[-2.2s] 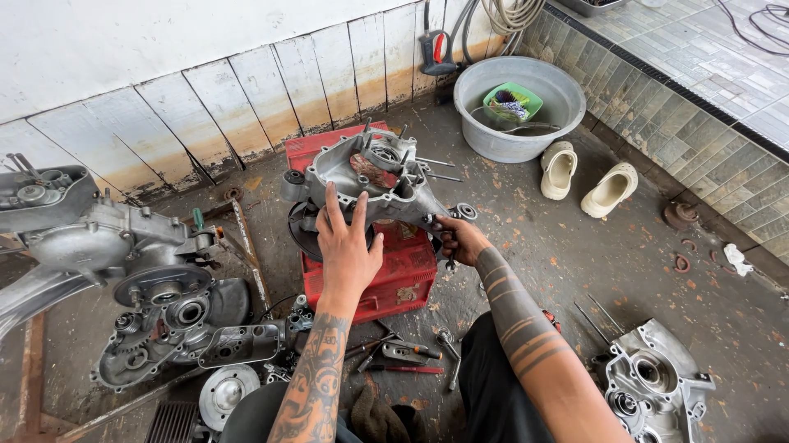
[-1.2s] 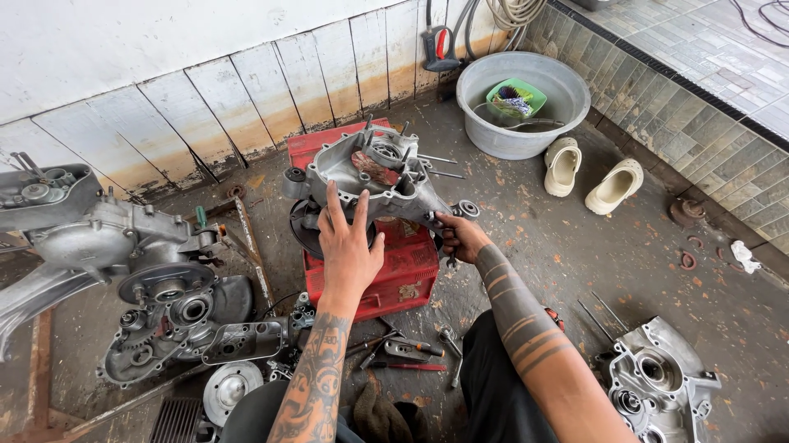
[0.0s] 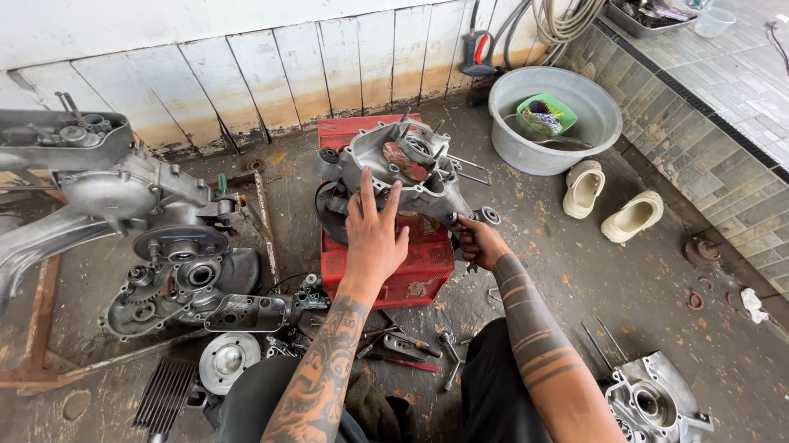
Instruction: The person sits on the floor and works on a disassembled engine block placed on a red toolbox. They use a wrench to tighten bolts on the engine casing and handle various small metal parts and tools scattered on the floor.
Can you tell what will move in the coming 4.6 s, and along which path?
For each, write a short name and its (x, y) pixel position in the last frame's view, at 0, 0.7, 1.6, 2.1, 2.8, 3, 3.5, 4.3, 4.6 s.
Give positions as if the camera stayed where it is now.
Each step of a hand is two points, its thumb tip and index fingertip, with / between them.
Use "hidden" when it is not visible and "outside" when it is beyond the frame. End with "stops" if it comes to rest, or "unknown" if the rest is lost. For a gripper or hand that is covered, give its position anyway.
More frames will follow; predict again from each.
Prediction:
small open-end wrench: (467, 249) (468, 247) (468, 247) (469, 244) (472, 246) (472, 248) (478, 244) (484, 251) (493, 249)
left hand: (404, 229)/(399, 183) (404, 230)/(398, 184) (403, 229)/(396, 186) (412, 236)/(412, 192) (435, 309)/(444, 282) (438, 310)/(443, 276) (434, 299)/(435, 272) stops
right hand: (459, 215)/(457, 228) (462, 219)/(464, 228) (460, 218)/(461, 230) (464, 217)/(460, 225) (465, 215)/(474, 226) (464, 215)/(473, 225) (471, 211)/(468, 227) (476, 221)/(475, 227) (478, 218)/(477, 226)

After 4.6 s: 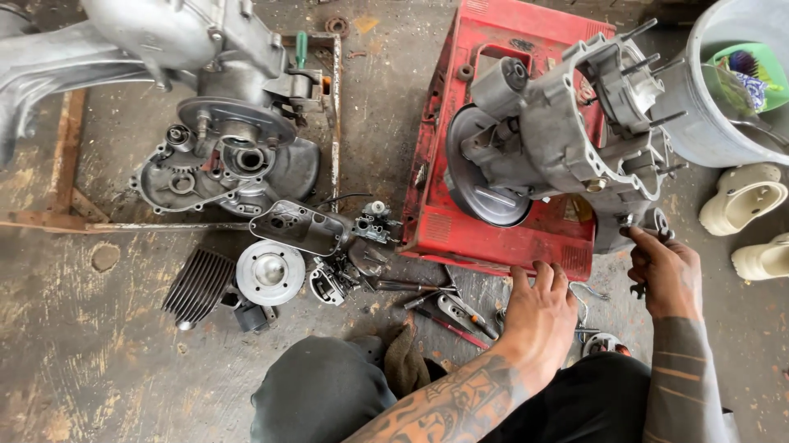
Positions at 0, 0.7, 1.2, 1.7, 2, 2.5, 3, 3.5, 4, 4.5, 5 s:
small open-end wrench: (642, 277) (610, 272) (605, 267) (608, 275) (607, 279) (610, 283) (609, 286) (608, 280) (603, 269) (598, 268) (613, 269)
small dark bolt: (629, 226) (631, 225) hidden hidden hidden hidden hidden (626, 229) (621, 220) (615, 220) (627, 218)
left hand: (555, 318)/(555, 290) (555, 324)/(552, 284) (557, 325)/(548, 282) (558, 327)/(547, 282) (558, 332)/(545, 291) (551, 332)/(545, 294) (557, 327)/(549, 295) (557, 335)/(553, 290) (540, 323)/(548, 295) (522, 322)/(536, 288) (527, 321)/(538, 287)
right hand: (641, 229)/(630, 236) (645, 218)/(633, 225) (644, 214)/(633, 218) (653, 208)/(637, 230) (651, 212)/(637, 231) (647, 222)/(629, 231) (652, 221)/(631, 238) (640, 223)/(629, 238) (629, 220)/(614, 229) (623, 219)/(613, 228) (636, 215)/(607, 230)

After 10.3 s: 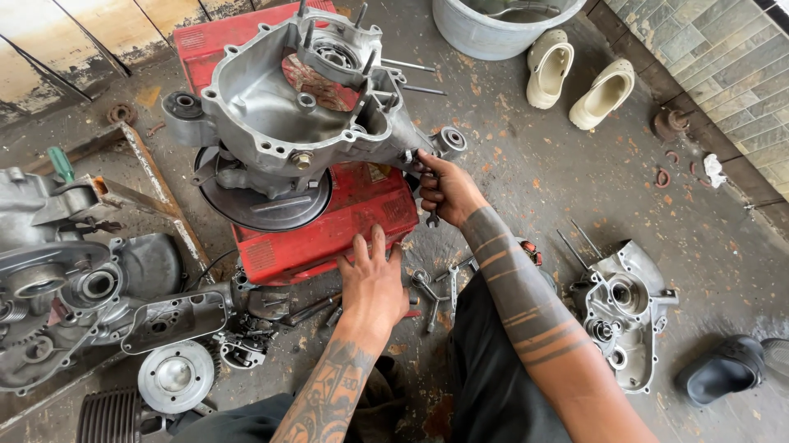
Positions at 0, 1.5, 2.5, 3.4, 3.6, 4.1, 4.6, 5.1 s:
small open-end wrench: (433, 207) (435, 203) (438, 208) (441, 205) (434, 206) (435, 198) (440, 186) (446, 202)

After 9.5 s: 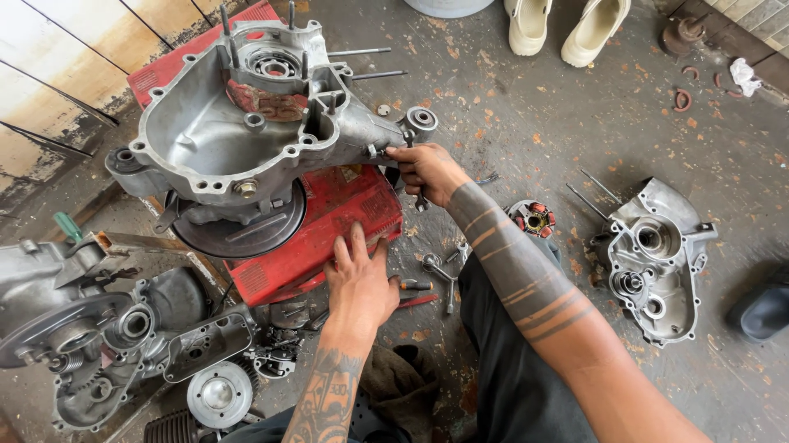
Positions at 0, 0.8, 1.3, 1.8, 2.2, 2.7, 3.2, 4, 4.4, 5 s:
small open-end wrench: (420, 191) (423, 195) (421, 194) (421, 195) (423, 195) (419, 194) (417, 189) (426, 187) (359, 206) (224, 333)
small dark bolt: (382, 153) (383, 152) (383, 152) (384, 151) (386, 150) (384, 150) (385, 152) (405, 150) (347, 214) (291, 252)
left hand: (396, 282)/(382, 244) (396, 280)/(383, 243) (403, 280)/(382, 244) (408, 278)/(384, 244) (407, 279)/(384, 244) (406, 280)/(384, 244) (404, 281)/(384, 245) (405, 282)/(384, 245) (349, 233)/(341, 206) (233, 331)/(231, 319)
right hand: (389, 150)/(396, 158) (389, 148)/(390, 164) (388, 149)/(392, 162) (388, 144)/(390, 160) (391, 140)/(388, 163) (389, 143)/(391, 161) (391, 148)/(396, 158) (404, 141)/(406, 155) (347, 218)/(354, 222) (302, 257)/(293, 244)

